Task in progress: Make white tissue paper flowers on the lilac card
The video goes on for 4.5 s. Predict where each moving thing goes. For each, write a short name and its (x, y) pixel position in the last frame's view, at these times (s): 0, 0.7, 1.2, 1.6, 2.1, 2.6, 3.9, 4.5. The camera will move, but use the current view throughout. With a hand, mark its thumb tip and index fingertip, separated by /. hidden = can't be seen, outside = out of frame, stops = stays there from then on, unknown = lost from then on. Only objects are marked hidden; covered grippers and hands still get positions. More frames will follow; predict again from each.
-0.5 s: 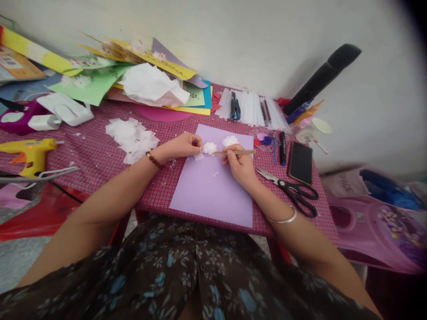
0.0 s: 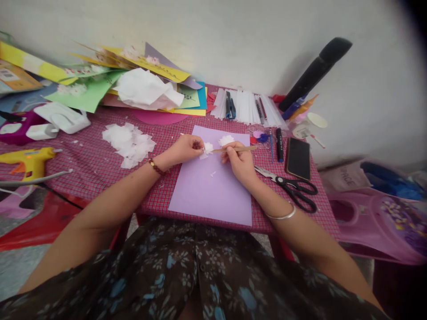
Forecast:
thin wooden stick: (234, 149) (235, 149) (238, 149) (226, 154) (214, 164) (235, 148) stops
small white tissue square: (204, 154) (195, 143) (204, 155) (206, 155) (206, 153) hidden hidden hidden
left hand: (201, 151)/(202, 152) (196, 139)/(194, 140) (202, 153)/(207, 147) (203, 151)/(206, 145) (200, 141)/(200, 145) (199, 142)/(201, 145) (116, 163)/(117, 164) (107, 156)/(106, 158)
right hand: (227, 146)/(223, 149) (229, 145)/(225, 148) (231, 144)/(227, 148) (218, 153)/(215, 155) (213, 165)/(208, 166) (231, 145)/(227, 148) (226, 147)/(224, 150) (227, 146)/(224, 150)

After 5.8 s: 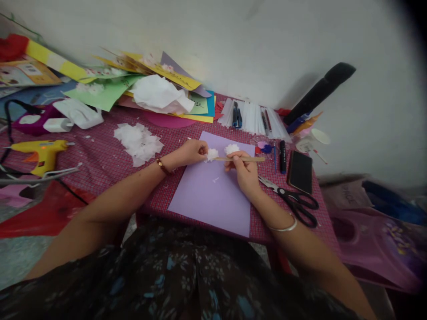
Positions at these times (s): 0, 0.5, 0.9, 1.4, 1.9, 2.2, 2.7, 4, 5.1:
thin wooden stick: (239, 159) (237, 160) (231, 161) (221, 165) (215, 168) (237, 158) (238, 158) (226, 163) (231, 162)
small white tissue square: hidden hidden hidden hidden hidden hidden hidden (207, 143) (206, 159)
left hand: (205, 157)/(206, 157) (202, 158)/(203, 158) (204, 156)/(205, 154) (206, 147)/(204, 149) (204, 148)/(202, 151) (203, 147)/(203, 150) (134, 164)/(138, 166) (205, 145)/(202, 143) (206, 156)/(206, 158)
right hand: (233, 154)/(228, 158) (232, 154)/(227, 158) (225, 158)/(221, 160) (219, 165)/(214, 165) (216, 172)/(212, 172) (235, 154)/(230, 157) (231, 155)/(228, 159) (222, 163)/(216, 162) (224, 159)/(219, 160)

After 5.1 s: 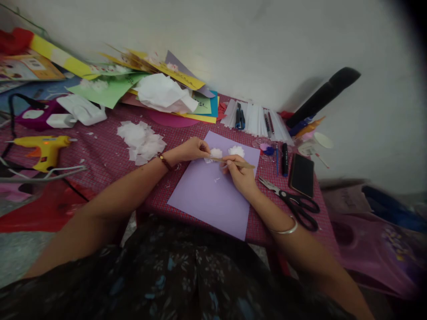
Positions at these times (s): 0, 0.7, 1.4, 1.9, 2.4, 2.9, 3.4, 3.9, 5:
thin wooden stick: (234, 163) (221, 167) (237, 167) (267, 187) (247, 159) (230, 160) (230, 161) (223, 155) (221, 158)
lilac card: (218, 181) (217, 181) (218, 183) (218, 183) (208, 176) stops
small white tissue square: (209, 159) (215, 155) (218, 155) hidden hidden hidden hidden hidden hidden
small white tissue square: hidden hidden hidden hidden hidden (137, 156) (205, 144) (194, 152) (202, 150)
left hand: (208, 156)/(209, 158) (204, 148)/(204, 150) (202, 152)/(204, 155) (186, 180)/(186, 181) (173, 183)/(174, 186) (132, 153)/(127, 156) (203, 141)/(203, 139) (195, 151)/(197, 151) (197, 148)/(199, 148)
right hand: (227, 160)/(222, 161) (219, 170)/(214, 169) (233, 163)/(227, 162) (260, 182)/(254, 182) (237, 156)/(232, 157) (222, 157)/(218, 158) (222, 158)/(218, 158) (220, 154)/(213, 151) (215, 158)/(209, 156)

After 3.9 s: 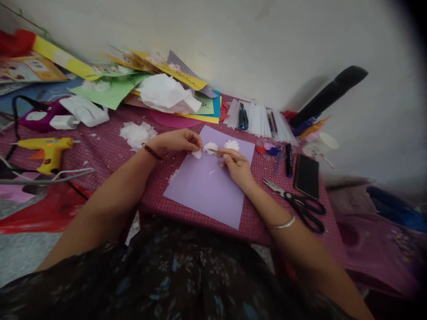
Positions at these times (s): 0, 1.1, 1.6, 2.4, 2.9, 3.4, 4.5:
thin wooden stick: (227, 156) (225, 159) (215, 167) (216, 170) (231, 161) (230, 162) (233, 158)
small white tissue square: (197, 153) (205, 151) (207, 153) (207, 154) hidden hidden hidden
left hand: (198, 152)/(201, 152) (200, 149)/(203, 149) (203, 143)/(201, 147) (203, 147)/(203, 147) (125, 126)/(126, 128) (152, 156)/(141, 156) unknown
right hand: (223, 154)/(217, 152) (219, 159)/(212, 157) (214, 167)/(205, 161) (214, 170)/(205, 165) (225, 158)/(220, 160) (223, 159)/(220, 161) (228, 155)/(224, 156)

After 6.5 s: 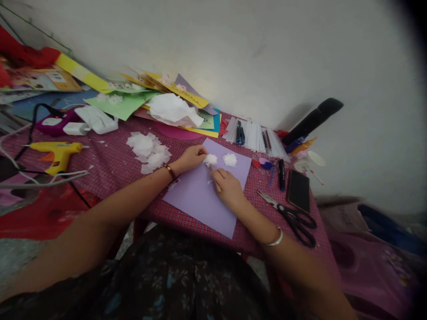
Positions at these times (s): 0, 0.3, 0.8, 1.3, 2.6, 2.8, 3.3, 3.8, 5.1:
thin wooden stick: (215, 175) (217, 176) (230, 170) (229, 172) (230, 170) (230, 169) (226, 171) (233, 169) (214, 175)
small white tissue square: hidden hidden hidden hidden (203, 157) (203, 157) (203, 160) (209, 161) (209, 163)
left hand: (204, 157)/(205, 157) (204, 157)/(205, 158) (200, 172)/(203, 174) (155, 163)/(149, 163) (199, 157)/(201, 155) (198, 159)/(200, 156) (200, 159)/(200, 160) (204, 160)/(208, 159) (201, 155)/(203, 154)
right hand: (215, 180)/(209, 176) (217, 177)/(211, 174) (226, 168)/(221, 170) (224, 168)/(220, 171) (226, 168)/(221, 165) (226, 168)/(220, 166) (223, 170)/(218, 168) (229, 166)/(224, 166) (213, 179)/(208, 173)

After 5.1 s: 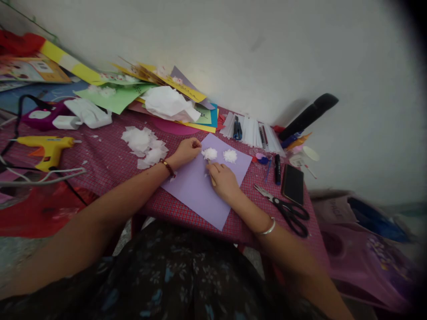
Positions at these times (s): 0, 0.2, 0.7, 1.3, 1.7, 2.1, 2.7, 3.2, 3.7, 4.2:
thin wooden stick: (211, 171) (213, 172) (255, 177) (226, 164) (224, 167) (225, 167) (224, 167) (220, 171) (219, 165) (228, 166)
small white tissue square: hidden hidden hidden hidden hidden hidden hidden (152, 147) (200, 152) (201, 162)
left hand: (199, 151)/(201, 149) (199, 151)/(200, 151) (189, 166)/(192, 164) (188, 193)/(189, 193) (138, 169)/(143, 165) (136, 164)/(141, 166) (137, 167)/(138, 170) (151, 148)/(140, 143) (201, 148)/(201, 146) (198, 159)/(199, 158)
right hand: (210, 174)/(205, 168) (212, 172)/(207, 168) (249, 173)/(243, 171) (219, 160)/(218, 165) (217, 163)/(216, 168) (216, 163)/(215, 168) (216, 164)/(214, 169) (213, 169)/(208, 170) (218, 164)/(212, 163) (221, 162)/(217, 162)

